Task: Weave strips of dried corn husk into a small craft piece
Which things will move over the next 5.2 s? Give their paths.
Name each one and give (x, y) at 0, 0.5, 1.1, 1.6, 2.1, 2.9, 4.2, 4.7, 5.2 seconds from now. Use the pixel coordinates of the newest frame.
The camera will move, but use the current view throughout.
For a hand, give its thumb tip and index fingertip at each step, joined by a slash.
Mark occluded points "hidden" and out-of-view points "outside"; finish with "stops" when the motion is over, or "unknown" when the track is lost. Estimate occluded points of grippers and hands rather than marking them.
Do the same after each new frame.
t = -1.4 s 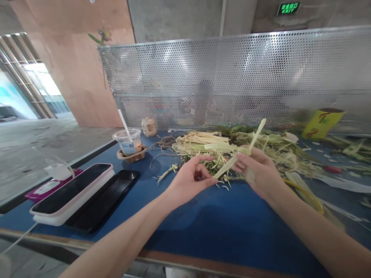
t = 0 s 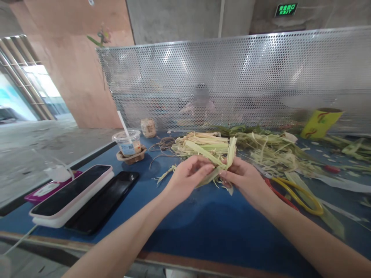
woven corn husk strips: (224, 166) (222, 169) (219, 173) (213, 175) (212, 177) (219, 175) (219, 175) (224, 181) (221, 178)
left hand: (210, 165)/(211, 168) (218, 178)/(213, 170) (226, 179)/(225, 180) (224, 183)/(216, 178) (220, 176)/(218, 177) (212, 166)/(220, 166) (226, 181)/(222, 179) (230, 189)/(226, 187) (225, 185)/(214, 166)
right hand: (218, 171)/(221, 167) (222, 164)/(218, 167) (218, 169)/(221, 173) (221, 175)/(222, 169) (235, 182)/(240, 191) (215, 178)/(216, 182) (220, 170)/(226, 177) (226, 164)/(230, 172) (217, 181)/(216, 179)

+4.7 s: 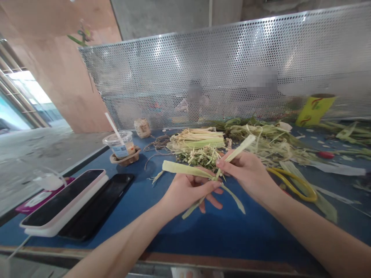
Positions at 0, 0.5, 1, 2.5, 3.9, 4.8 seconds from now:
woven corn husk strips: (216, 177) (214, 174) (214, 176) (206, 174) (205, 168) (204, 170)
left hand: (222, 184)/(219, 183) (217, 180)/(207, 162) (217, 185)/(216, 169) (215, 182)/(212, 179) (209, 173)/(207, 167) (204, 171)/(205, 166)
right hand: (216, 160)/(222, 167) (209, 177)/(208, 176) (213, 165)/(208, 167) (207, 177)/(205, 169) (217, 167)/(206, 167) (223, 172)/(214, 173)

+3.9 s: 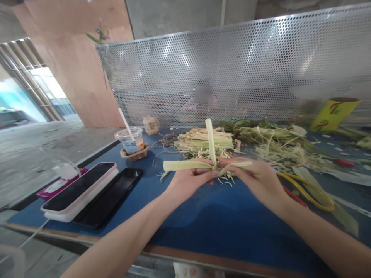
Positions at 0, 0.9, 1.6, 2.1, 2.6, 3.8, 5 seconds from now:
woven corn husk strips: (216, 168) (215, 169) (223, 176) (224, 176) (224, 180) (228, 184) (227, 181)
left hand: (220, 172)/(217, 166) (215, 170)/(216, 166) (225, 181)/(228, 180) (226, 174)/(229, 179) (216, 164)/(237, 190) (232, 187)/(236, 193) (227, 184)/(224, 196)
right hand: (229, 167)/(217, 166) (235, 173)/(226, 173) (221, 171)/(238, 163) (228, 166)/(229, 164) (234, 176)/(222, 178) (239, 183)/(229, 185) (240, 186)/(241, 198)

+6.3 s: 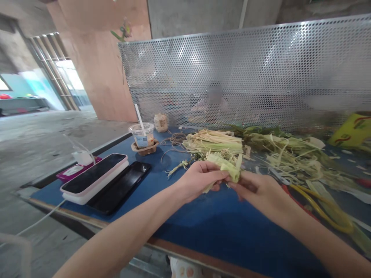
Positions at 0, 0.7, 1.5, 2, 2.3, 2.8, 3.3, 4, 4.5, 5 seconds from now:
woven corn husk strips: (233, 174) (230, 172) (230, 171) (231, 173) (233, 172) (237, 173) (238, 173) (242, 168) (245, 165) (235, 173)
left hand: (234, 174)/(230, 179) (232, 176)/(223, 175) (237, 176)/(224, 177) (238, 179)/(222, 181) (238, 176)/(223, 181) (231, 167)/(228, 181) (226, 166)/(220, 170) (224, 167)/(214, 158) (234, 187)/(231, 175) (236, 179)/(240, 179)
right hand: (230, 185)/(235, 195) (237, 185)/(249, 202) (240, 180)/(237, 178) (238, 175)/(245, 196) (237, 178)/(242, 196) (239, 182)/(229, 170) (231, 179)/(234, 184) (235, 170)/(236, 174) (243, 163)/(240, 170) (238, 171)/(237, 172)

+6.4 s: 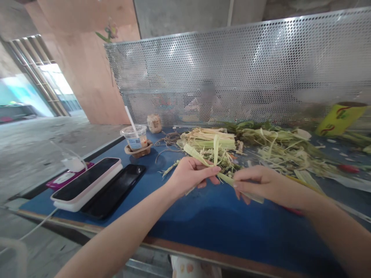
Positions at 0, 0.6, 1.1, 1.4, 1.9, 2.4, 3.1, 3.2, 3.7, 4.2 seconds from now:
woven corn husk strips: (216, 170) (226, 170) (231, 167) (229, 172) (225, 171) (227, 172) (227, 168) (228, 167) (225, 171) (229, 172)
left hand: (221, 167)/(218, 176) (225, 171)/(218, 158) (227, 174)/(221, 164) (227, 172)/(225, 166) (222, 169)/(224, 171) (223, 172)/(222, 167) (221, 177)/(218, 172) (224, 179)/(223, 174) (228, 174)/(227, 172) (233, 176)/(230, 178)
right hand: (233, 185)/(242, 202) (222, 175)/(217, 172) (226, 165)/(228, 169) (220, 174)/(222, 174) (218, 178)/(218, 177) (219, 178)/(222, 174) (229, 164)/(224, 161) (228, 165)/(221, 161) (226, 169)/(222, 166) (235, 167)/(236, 170)

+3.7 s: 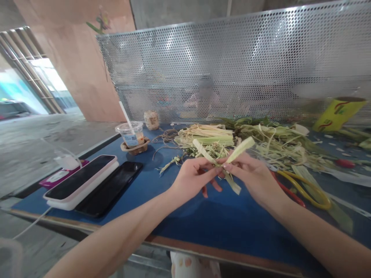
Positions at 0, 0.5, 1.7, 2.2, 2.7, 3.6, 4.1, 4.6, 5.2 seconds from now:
woven corn husk strips: (221, 167) (225, 169) (212, 160) (216, 164) (218, 167) (220, 171) (224, 173) (222, 172) (230, 177)
left hand: (224, 170)/(224, 169) (229, 172)/(227, 174) (218, 162)/(222, 161) (219, 167)/(221, 167) (220, 169)/(218, 165) (225, 172)/(223, 170) (228, 177)/(229, 179) (229, 171)/(229, 179) (229, 179)/(227, 192)
right hand: (223, 166)/(219, 162) (232, 163)/(233, 166) (222, 179)/(214, 180) (226, 164)/(226, 164) (227, 164)/(237, 151) (221, 171)/(227, 175) (223, 168)/(227, 164) (232, 172)/(216, 171) (230, 167)/(223, 165)

